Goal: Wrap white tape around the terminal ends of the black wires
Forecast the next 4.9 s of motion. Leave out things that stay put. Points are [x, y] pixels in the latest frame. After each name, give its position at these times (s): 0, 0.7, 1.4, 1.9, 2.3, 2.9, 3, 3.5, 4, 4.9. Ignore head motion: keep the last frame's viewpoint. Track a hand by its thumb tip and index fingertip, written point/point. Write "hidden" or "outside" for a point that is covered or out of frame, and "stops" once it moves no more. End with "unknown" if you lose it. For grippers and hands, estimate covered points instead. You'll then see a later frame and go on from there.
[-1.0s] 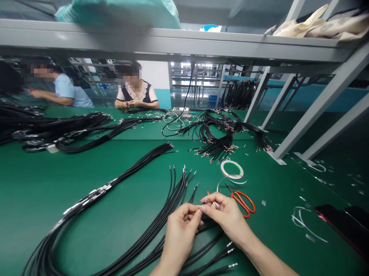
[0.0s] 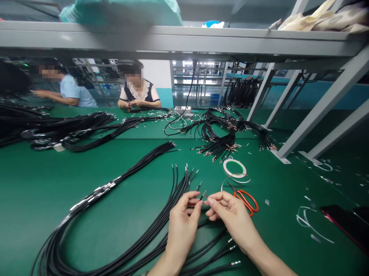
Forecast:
black wire with metal terminal: [200, 200] [198, 199] [203, 205] [207, 206] [207, 205] [205, 203] [204, 203] [202, 202] [202, 202] [198, 196]
left hand: [202, 202]/[200, 195] [200, 202]/[194, 194] [204, 210]/[209, 204] [205, 211]/[212, 201] [205, 211]/[211, 200] [208, 206]/[207, 201] [208, 204]/[207, 201] [206, 200]/[205, 202] [206, 203]/[203, 201] [201, 197]/[200, 198]
right hand: [210, 199]/[209, 201] [207, 214]/[199, 213] [209, 203]/[211, 208] [210, 204]/[213, 207] [210, 203]/[213, 206] [208, 202]/[210, 206] [208, 202]/[210, 206] [207, 203]/[209, 210] [207, 204]/[206, 208] [214, 195]/[212, 198]

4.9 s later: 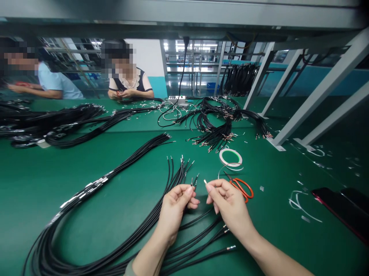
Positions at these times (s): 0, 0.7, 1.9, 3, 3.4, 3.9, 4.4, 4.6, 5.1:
black wire with metal terminal: [193, 188] [200, 193] [199, 193] [199, 192] stops
strip of white tape: [218, 178] [213, 186] [214, 181] stops
left hand: [195, 189]/[195, 189] [204, 195]/[201, 195] [200, 199]/[201, 191] [204, 195]/[201, 191] [200, 190]/[200, 195] [197, 189]/[197, 194] [200, 193]/[198, 192] [200, 192]/[198, 193] [200, 192]/[200, 194]
right hand: [209, 186]/[207, 189] [204, 188]/[209, 178] [204, 194]/[204, 197] [202, 192]/[204, 197] [201, 193]/[202, 199] [200, 195]/[200, 200] [202, 193]/[201, 198] stops

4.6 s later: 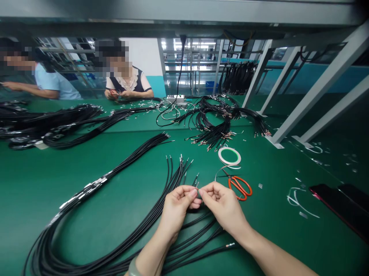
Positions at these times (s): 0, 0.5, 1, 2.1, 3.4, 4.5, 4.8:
left hand: [199, 190]/[197, 191] [199, 190]/[199, 193] [199, 189]/[197, 193] [197, 189]/[200, 198] [198, 190]/[196, 193] [200, 193]/[201, 199] [201, 197]/[201, 196]
right hand: [201, 191]/[200, 196] [201, 192]/[200, 196] [202, 191]/[200, 191] [200, 190]/[198, 193] [200, 189]/[198, 192] [206, 180]/[205, 183] [212, 177]/[210, 176]

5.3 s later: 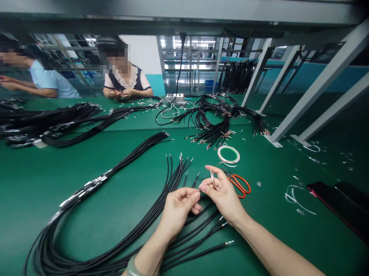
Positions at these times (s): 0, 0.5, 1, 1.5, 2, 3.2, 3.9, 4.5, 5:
strip of white tape: [213, 179] [214, 178] [208, 183] [215, 182] [216, 181] [215, 189] [216, 181] stops
left hand: [201, 193]/[201, 196] [200, 193]/[201, 195] [194, 193]/[199, 195] [193, 191]/[197, 189] [194, 196]/[200, 193] [194, 192]/[196, 188] [202, 194]/[198, 196] [202, 193]/[201, 200] [202, 194]/[203, 200]
right hand: [202, 184]/[207, 168] [204, 183]/[207, 167] [204, 183]/[202, 189] [199, 191]/[194, 195] [198, 193]/[196, 198] [205, 181]/[203, 183] [209, 175]/[204, 176] [200, 186]/[198, 185] [201, 184]/[200, 187]

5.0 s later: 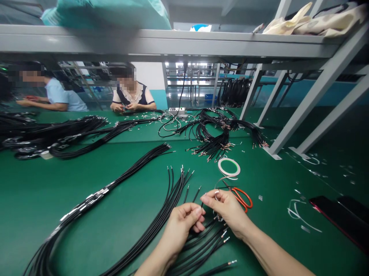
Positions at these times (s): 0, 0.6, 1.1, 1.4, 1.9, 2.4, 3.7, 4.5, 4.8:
black wire with metal terminal: [202, 205] [195, 196] [197, 197] [199, 197] [200, 202] [199, 201] [202, 203] [200, 202] [200, 200]
strip of white tape: [216, 195] [210, 198] [216, 188] [219, 187] [216, 193] [215, 192] [216, 189] [217, 190] [218, 203]
left hand: [204, 208]/[205, 215] [197, 200]/[196, 198] [197, 201]/[196, 194] [197, 202]/[195, 200] [199, 208]/[195, 198] [198, 207]/[196, 200] [200, 210]/[205, 199] [203, 205]/[202, 200] [203, 205]/[200, 199]
right hand: [204, 198]/[202, 201] [213, 192]/[208, 201] [207, 197]/[206, 202] [208, 197]/[205, 201] [206, 201]/[206, 205] [207, 201]/[209, 207] [207, 200]/[209, 206] [206, 200]/[207, 207] [206, 199]/[206, 207]

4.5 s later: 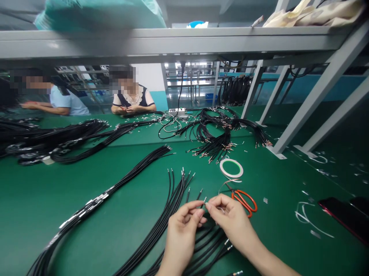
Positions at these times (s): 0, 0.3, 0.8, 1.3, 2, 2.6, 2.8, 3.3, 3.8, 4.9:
black wire with metal terminal: [202, 206] [202, 204] [201, 204] [199, 198] [200, 205] [197, 202] [197, 203] [198, 205] [200, 209] [202, 208]
strip of white tape: [219, 194] [220, 207] [218, 208] [208, 204] [220, 204] [219, 194] [219, 193] [216, 192] stops
left hand: [204, 210]/[203, 204] [204, 210]/[202, 203] [205, 206]/[201, 203] [200, 203]/[200, 207] [202, 206]/[199, 206] [201, 204]/[198, 207] [200, 205]/[200, 208] [200, 206]/[202, 214] [201, 206]/[203, 216] [202, 208]/[207, 215]
right hand: [207, 205]/[209, 212] [207, 204]/[208, 212] [207, 205]/[206, 211] [206, 207]/[205, 195] [206, 204]/[206, 211] [205, 205]/[204, 213] [205, 205]/[204, 214] [206, 206]/[203, 211] [206, 204]/[202, 210] [205, 204]/[201, 205]

